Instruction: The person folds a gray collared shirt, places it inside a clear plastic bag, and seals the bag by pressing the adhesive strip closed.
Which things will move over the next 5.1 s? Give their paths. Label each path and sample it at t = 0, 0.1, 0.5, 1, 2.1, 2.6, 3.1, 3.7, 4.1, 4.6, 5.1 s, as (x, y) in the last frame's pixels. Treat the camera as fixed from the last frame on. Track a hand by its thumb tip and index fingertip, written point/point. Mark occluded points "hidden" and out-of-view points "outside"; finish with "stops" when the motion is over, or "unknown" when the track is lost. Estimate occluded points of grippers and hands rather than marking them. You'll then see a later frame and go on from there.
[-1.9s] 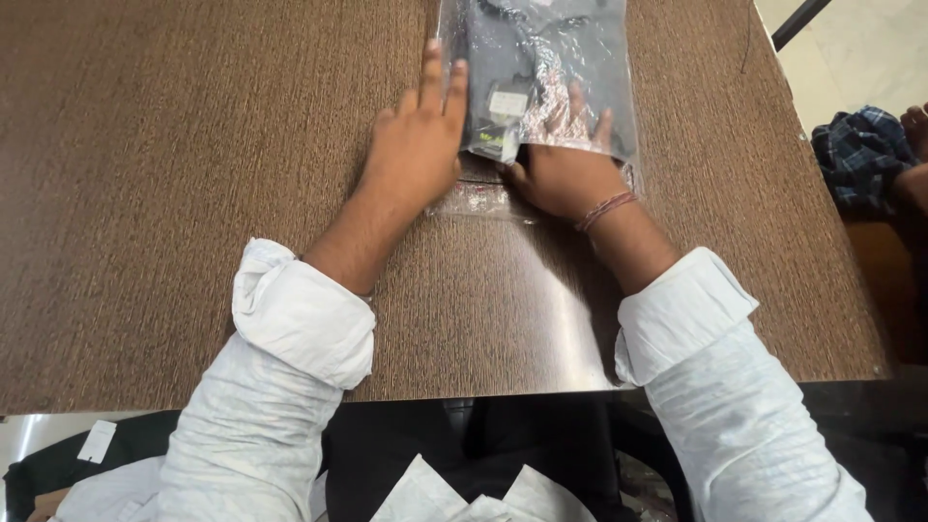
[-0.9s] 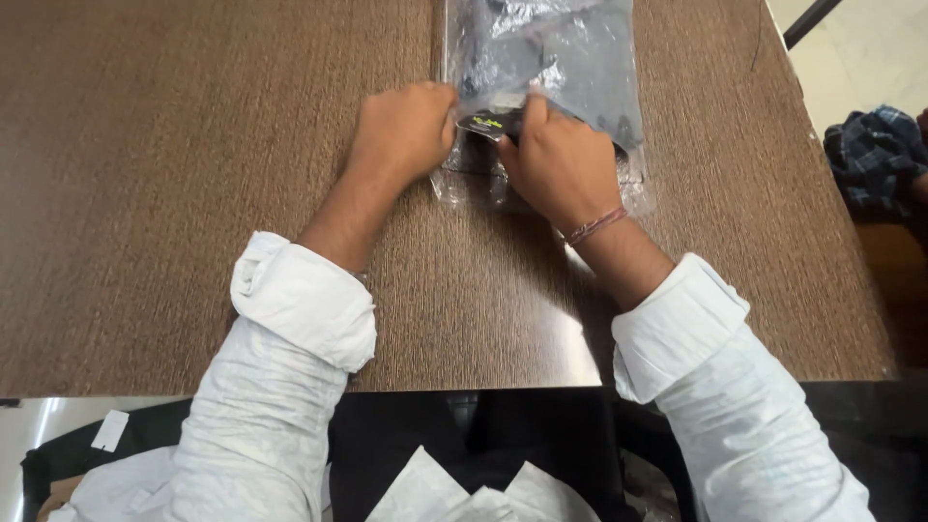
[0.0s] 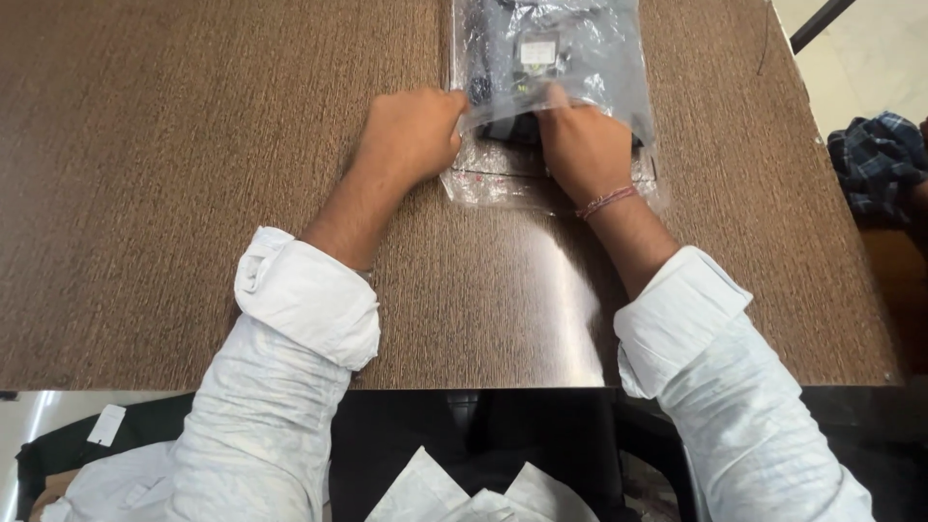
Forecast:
clear plastic bag: (551, 73) (550, 72) (546, 68) (548, 67) (544, 67) (547, 67) (553, 73) (553, 57) (554, 57) (543, 56) (544, 56)
left hand: (449, 134)/(451, 123) (447, 135)/(451, 120) (444, 140)/(438, 114) (443, 141)/(437, 112) (448, 139)/(476, 64) (443, 132)/(501, 97) (442, 141)/(503, 102) (446, 125)/(469, 114) (438, 121)/(468, 108) (418, 138)/(435, 131) (407, 129)/(441, 118)
right hand: (546, 106)/(552, 103) (545, 102)/(557, 95) (532, 135)/(551, 108) (534, 126)/(545, 122) (530, 145)/(526, 110) (531, 177)/(516, 155) (641, 152)/(619, 124) (637, 128)/(625, 120) (637, 168)/(625, 130) (660, 168)/(635, 138) (656, 159)/(637, 146)

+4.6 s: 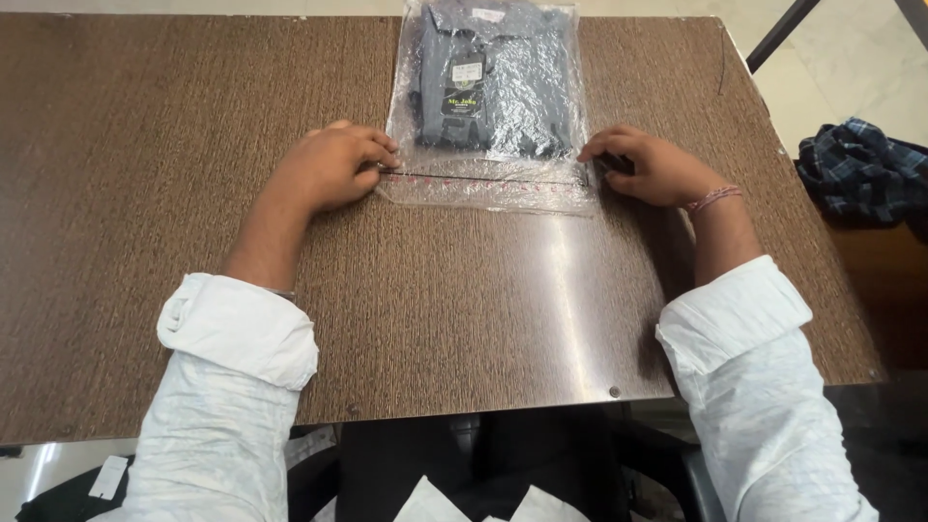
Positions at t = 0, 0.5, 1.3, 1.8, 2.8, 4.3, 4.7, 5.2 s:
clear plastic bag: (487, 90) (488, 90) (487, 94) (487, 97) (479, 92) (471, 87) (468, 97) (471, 109)
folded gray collared shirt: (492, 78) (493, 79) (490, 82) (491, 87) (484, 88) (475, 85) (471, 96) (475, 108)
left hand: (378, 174)/(393, 166) (366, 166)/(398, 154) (371, 183)/(389, 176) (376, 172)/(386, 170) (387, 173)/(391, 138) (374, 118)/(380, 128) (375, 119)/(378, 122) (380, 140)/(371, 132)
right hand: (609, 183)/(582, 157) (604, 175)/(585, 165) (606, 178)/(590, 170) (588, 169)/(582, 141) (548, 161)/(539, 156) (594, 125)/(588, 119) (587, 119)/(585, 112) (574, 123)/(580, 114)

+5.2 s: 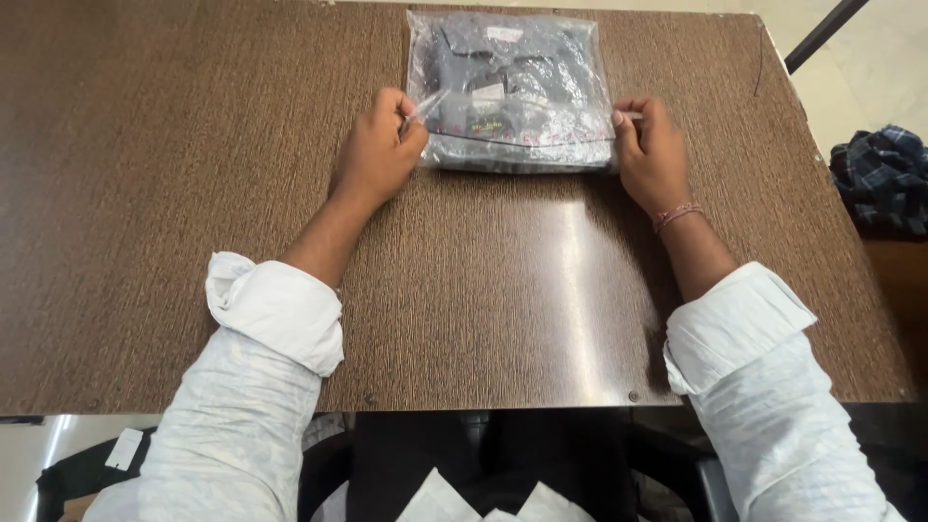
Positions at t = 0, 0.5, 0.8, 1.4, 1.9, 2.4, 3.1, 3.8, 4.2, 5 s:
clear plastic bag: (509, 94) (508, 96) (509, 98) (504, 100) (498, 112) (491, 154) (484, 160) (495, 155) (522, 151) (522, 151)
folded gray collared shirt: (513, 94) (512, 96) (513, 98) (508, 100) (499, 112) (493, 154) (486, 160) (496, 155) (523, 152) (523, 152)
left hand: (413, 123)/(404, 115) (413, 110)/(405, 93) (406, 100)/(402, 89) (398, 133)/(396, 121) (397, 140)/(385, 138) (405, 203)/(390, 183) (403, 205)/(383, 190) (435, 121)/(424, 101) (541, 92)/(519, 61) (522, 92)/(502, 62)
right hand: (617, 114)/(624, 105) (619, 121)/(619, 110) (611, 117)/(612, 113) (605, 131)/(589, 123) (594, 148)/(575, 128) (545, 180)/(546, 139) (442, 114)/(457, 71) (465, 102)/(481, 66) (489, 123)/(502, 75) (524, 103)/(531, 61)

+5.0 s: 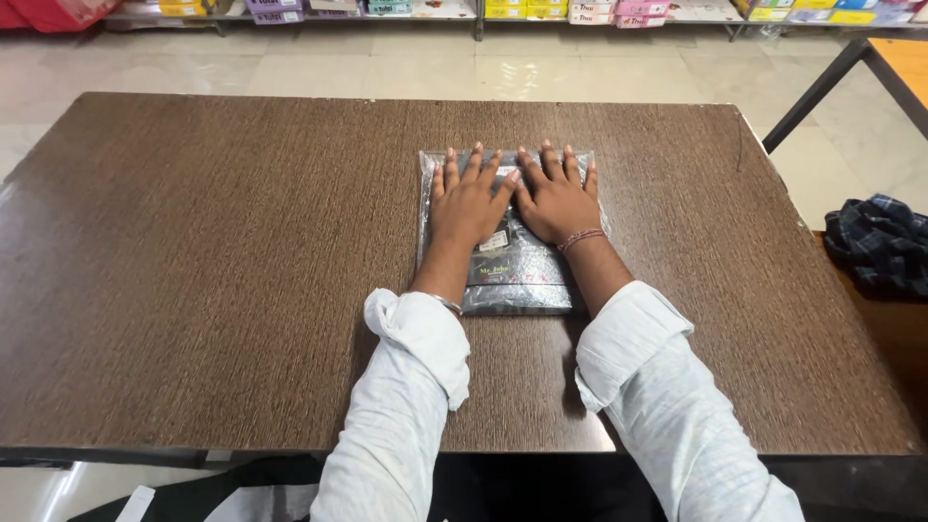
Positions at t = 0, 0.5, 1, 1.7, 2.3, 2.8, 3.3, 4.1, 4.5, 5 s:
left hand: (514, 177)/(496, 151) (516, 178)/(498, 154) (515, 178)/(500, 157) (497, 173)/(465, 150) stops
right hand: (517, 186)/(522, 149) (517, 185)/(521, 151) (517, 185)/(522, 153) (539, 177)/(562, 147) (548, 181)/(567, 153) (541, 184)/(566, 135) (544, 183)/(561, 154) stops

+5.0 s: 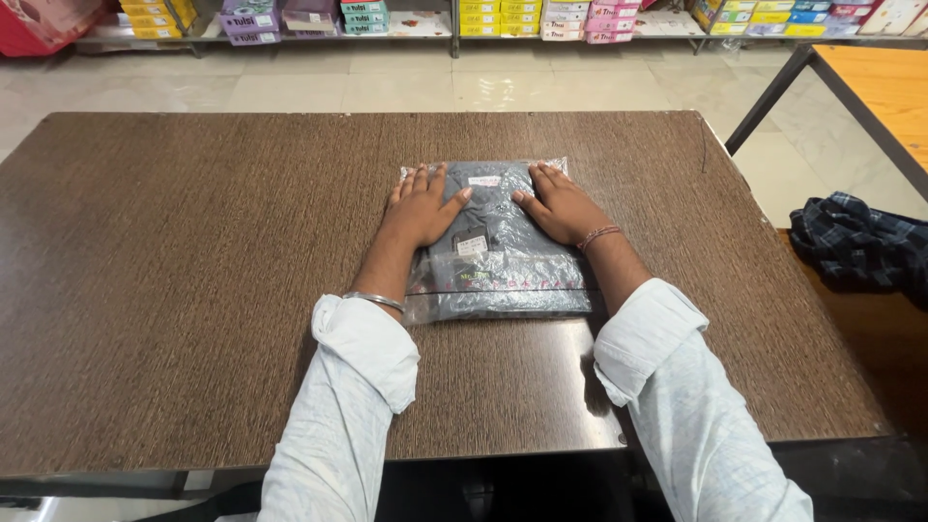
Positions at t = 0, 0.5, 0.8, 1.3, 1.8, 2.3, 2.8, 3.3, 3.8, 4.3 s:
left hand: (467, 188)/(440, 161) (467, 189)/(441, 161) (467, 189)/(441, 161) (467, 190)/(440, 162) (468, 190)/(441, 163) (469, 192)/(441, 162) (469, 191)/(442, 163) (469, 191)/(441, 162) (468, 190)/(442, 162) (513, 157)/(504, 141)

